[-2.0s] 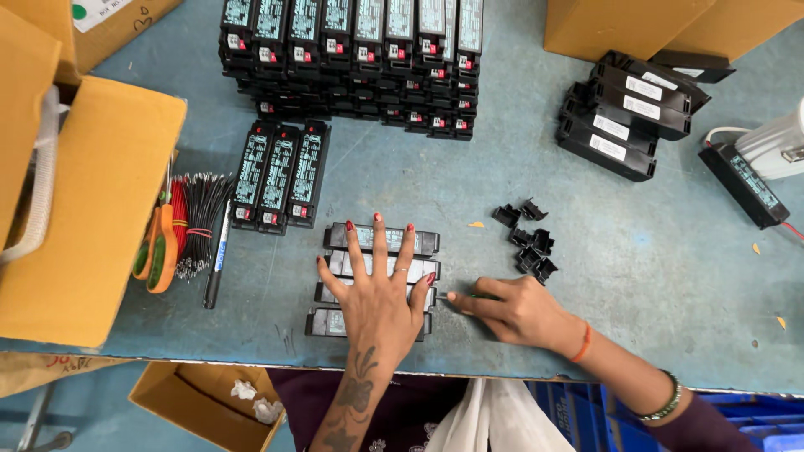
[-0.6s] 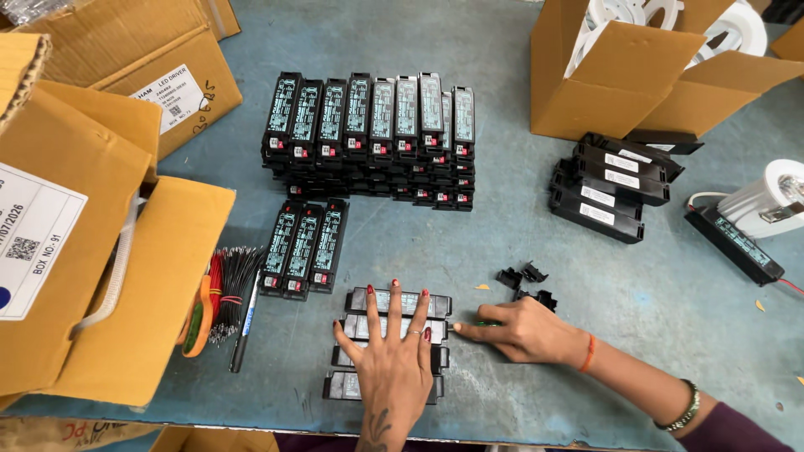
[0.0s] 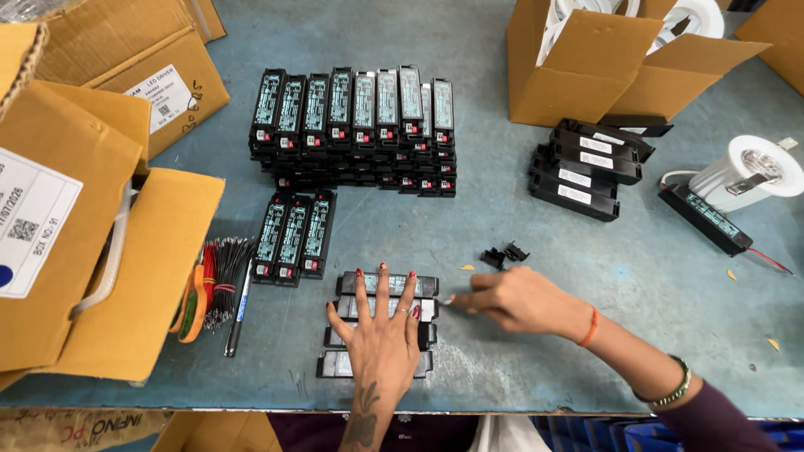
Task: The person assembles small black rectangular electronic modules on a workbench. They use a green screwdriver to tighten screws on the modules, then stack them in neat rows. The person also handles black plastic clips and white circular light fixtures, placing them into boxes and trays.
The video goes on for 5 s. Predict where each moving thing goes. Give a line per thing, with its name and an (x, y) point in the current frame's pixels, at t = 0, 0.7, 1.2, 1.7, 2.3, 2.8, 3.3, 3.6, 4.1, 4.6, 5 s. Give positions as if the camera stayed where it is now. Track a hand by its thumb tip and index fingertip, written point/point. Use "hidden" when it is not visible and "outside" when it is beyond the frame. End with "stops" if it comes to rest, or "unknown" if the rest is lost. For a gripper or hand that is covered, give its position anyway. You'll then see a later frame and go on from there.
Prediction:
green screwdriver: (450, 301) (449, 285) (446, 280) (466, 312) (430, 304) (457, 332) (443, 327) (453, 326) (452, 352) (440, 349) (487, 335)
left hand: (413, 314)/(413, 276) (414, 308)/(414, 273) (414, 308)/(411, 273) (413, 310)/(411, 272) (412, 307)/(411, 270) (414, 307)/(411, 269) (413, 307)/(411, 267) (413, 307)/(412, 269) (403, 312)/(390, 278) stops
right hand: (485, 309)/(452, 303) (472, 295)/(449, 283) (472, 286)/(449, 288) (489, 327)/(465, 310) (455, 315)/(432, 306) (487, 343)/(462, 330) (469, 336)/(449, 333) (476, 335)/(458, 328) (481, 364)/(452, 352) (469, 355)/(443, 354) (487, 352)/(486, 334)

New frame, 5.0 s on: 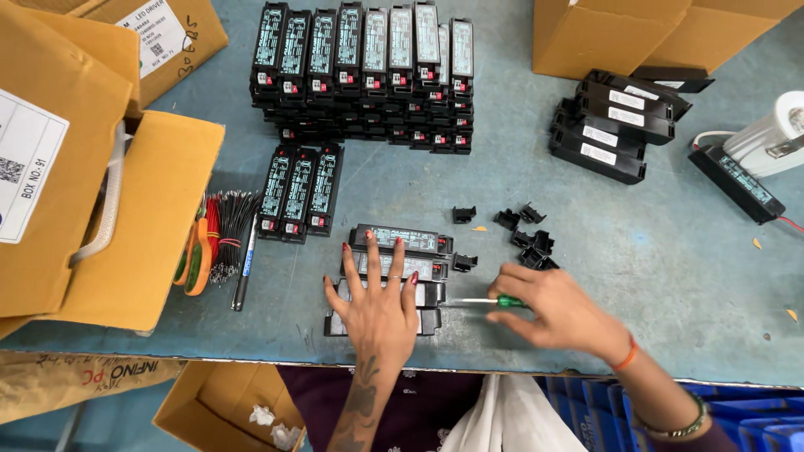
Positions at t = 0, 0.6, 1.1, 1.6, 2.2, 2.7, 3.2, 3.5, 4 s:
green screwdriver: (495, 301) (443, 321) (481, 281) (531, 278) (462, 302) (497, 273) (471, 317) (512, 325) (495, 310)
black LED driver module: (402, 240) (402, 240) (417, 242) (374, 251) (371, 282) (371, 307) (389, 312) (364, 285) (364, 285)
black LED driver module: (396, 266) (396, 266) (414, 269) (386, 267) (395, 290) (395, 298) (409, 293) (400, 288) (400, 288)
black LED driver module: (389, 294) (389, 294) (409, 296) (402, 285) (418, 302) (431, 284) (429, 283) (419, 272) (419, 272)
black LED driver module: (382, 323) (382, 323) (407, 323) (421, 304) (443, 295) (442, 259) stops
left hand: (411, 278)/(400, 239) (401, 278)/(399, 241) (440, 338)/(437, 242) (434, 319)/(426, 217) (393, 293)/(356, 247) (370, 273)/(362, 237) (442, 266)/(452, 234) (459, 272)/(446, 237) (460, 269)/(443, 236)
right hand: (495, 318)/(494, 300) (438, 341)/(447, 313) (478, 293)/(465, 267) (521, 285)/(519, 262) (447, 318)/(459, 273) (477, 293)/(482, 273) (456, 326)/(461, 316) (516, 330)/(510, 318) (512, 327)/(502, 311)

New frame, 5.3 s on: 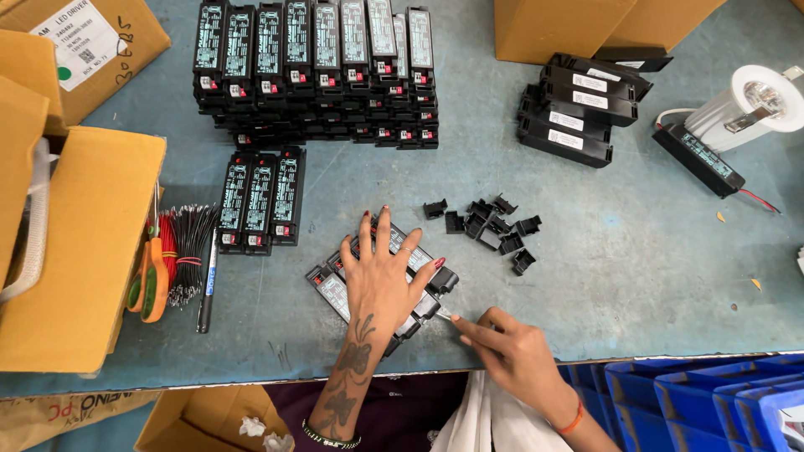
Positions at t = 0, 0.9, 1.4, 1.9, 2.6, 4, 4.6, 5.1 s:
green screwdriver: (457, 321) (492, 314) (477, 313) (468, 261) (383, 393) (427, 307) (423, 293) (424, 326)
black LED driver module: (337, 296) (337, 296) (337, 296) (337, 296) (337, 296) (323, 320) (324, 328) (324, 328)
black LED driver module: (373, 296) (373, 296) (373, 296) (373, 296) (373, 296) (359, 296) stops
black LED driver module: (393, 277) (393, 277) (393, 277) (393, 277) (393, 277) (375, 271) stops
black LED driver module: (415, 256) (415, 256) (415, 256) (415, 256) (415, 256) (379, 248) stops
left hand: (435, 263)/(415, 231) (441, 261)/(417, 229) (443, 261)/(417, 229) (439, 260)/(416, 231) (436, 263)/(414, 234) (406, 277)/(358, 233) (395, 275)/(361, 233) (391, 280)/(346, 240)
right hand: (471, 343)/(454, 319) (482, 323)/(477, 307) (470, 317)/(473, 309) (454, 270)/(461, 255) (398, 373)/(387, 361) (467, 327)/(431, 303) (447, 310)/(421, 304) (447, 341)/(428, 325)

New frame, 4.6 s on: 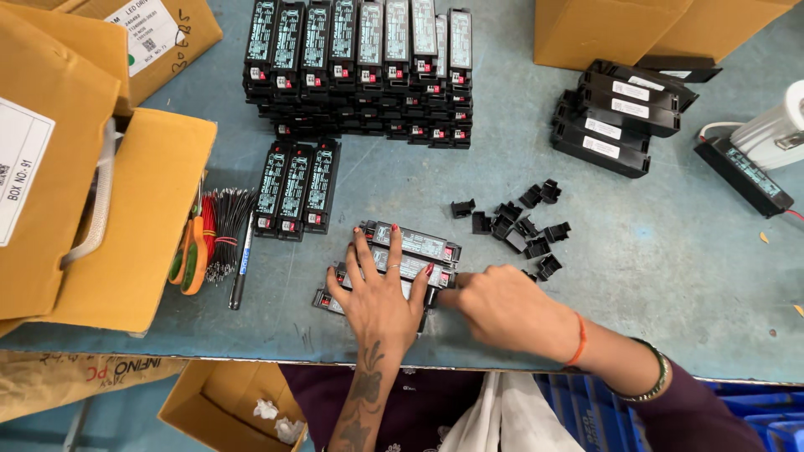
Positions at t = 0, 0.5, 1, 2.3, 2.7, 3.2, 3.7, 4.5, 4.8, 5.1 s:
green screwdriver: (450, 290) (447, 323) (440, 314) (501, 306) (496, 278) (504, 270) (479, 267) (468, 263) (483, 265) (464, 285)
left hand: (423, 270)/(393, 226) (419, 275)/(378, 232) (420, 274)/(379, 234) (418, 266)/(417, 228) (452, 262)/(427, 223) (442, 272)/(426, 237) (434, 264)/(428, 239) stops
right hand: (472, 309)/(447, 301) (469, 340)/(452, 322) (466, 329)/(443, 321) (511, 296)/(500, 289) (488, 290)/(497, 274) (500, 278)/(500, 264) (502, 284)/(483, 267) (497, 274)/(472, 262) (513, 278)/(485, 267) (489, 296)/(467, 284)

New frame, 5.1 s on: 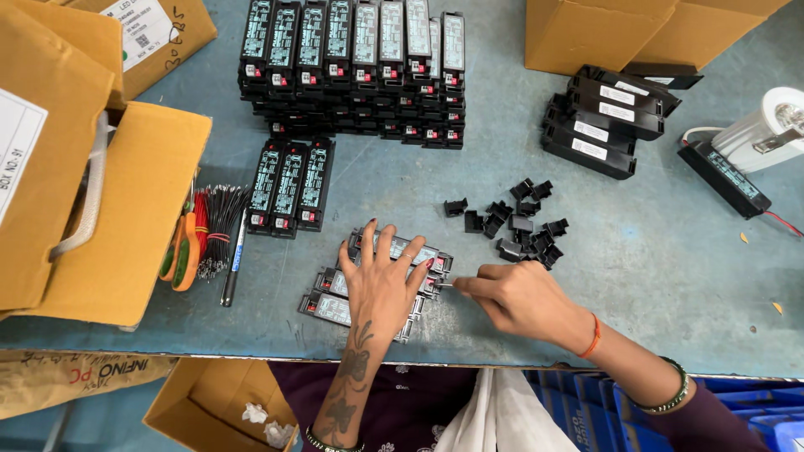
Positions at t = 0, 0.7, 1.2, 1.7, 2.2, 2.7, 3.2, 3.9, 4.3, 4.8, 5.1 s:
green screwdriver: (452, 285) (447, 284) (431, 308) (426, 302) (426, 323) (419, 321) (425, 326) (427, 259) (430, 246) (417, 222) (405, 224)
black LED driver module: (342, 313) (342, 313) (342, 313) (342, 313) (342, 313) (342, 313) (342, 313) (358, 316) (345, 240) (344, 198) (333, 194)
black LED driver module: (369, 293) (369, 293) (369, 293) (369, 293) (369, 293) (369, 293) (369, 293) (372, 285) (373, 235) (369, 196) (360, 190)
black LED driver module: (391, 274) (391, 274) (391, 274) (391, 274) (391, 274) (391, 274) (391, 274) (389, 268) (397, 235) (392, 200) (385, 190)
black LED driver module: (402, 251) (402, 251) (402, 251) (402, 251) (402, 251) (402, 251) (402, 251) (399, 244) (420, 226) (415, 193) (408, 187)
left hand: (427, 265)/(419, 238) (426, 264)/(419, 238) (414, 260)/(408, 230) (407, 271)/(393, 233) (401, 271)/(387, 233) (402, 273)/(382, 235) (401, 274)/(382, 238) (422, 343)/(333, 307) (408, 289)/(349, 215) (393, 245)/(362, 182) (399, 256)/(392, 200)
right hand: (477, 296)/(456, 284) (472, 294)/(451, 284) (463, 319)/(438, 306) (457, 315)/(433, 303) (464, 336)/(433, 321) (452, 337)/(423, 324) (456, 343)/(432, 326) (422, 266)/(424, 246) (426, 252)/(432, 238) (415, 232)/(420, 212) (402, 230)/(409, 216)

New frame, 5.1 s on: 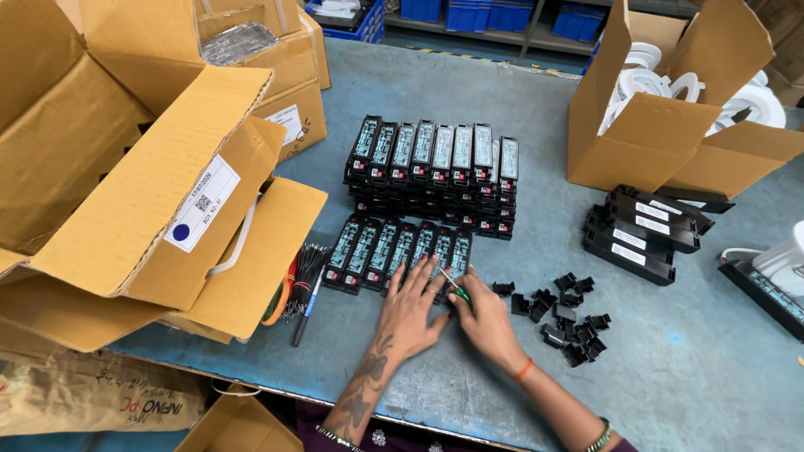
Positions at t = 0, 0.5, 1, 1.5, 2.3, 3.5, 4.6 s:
green screwdriver: (457, 289) (482, 294) (561, 283) (506, 344) stops
pile of black plastic clips: (563, 316) (564, 313) (611, 311) (598, 309) (583, 298) (358, 63) hidden
left hand: (448, 317)/(448, 268) (451, 311)/(452, 278) (477, 324)/(481, 300) (503, 323)/(504, 286) (603, 284)/(587, 270) (279, 28)/(296, 21) (330, 270)/(330, 231)
right hand: (453, 295)/(460, 284) (492, 307)/(493, 293) (566, 298)/(571, 284) (591, 322)/(621, 275) (586, 304)/(594, 277) (348, 1)/(306, 2) (639, 265)/(646, 236)

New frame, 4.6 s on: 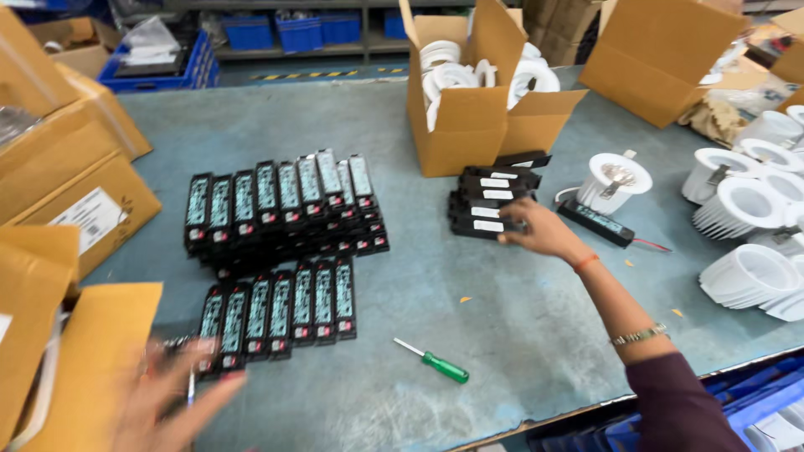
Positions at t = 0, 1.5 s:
left hand: (180, 388)/(159, 350) (391, 374)/(380, 347)
right hand: (502, 241)/(499, 214) (480, 221)/(483, 171)

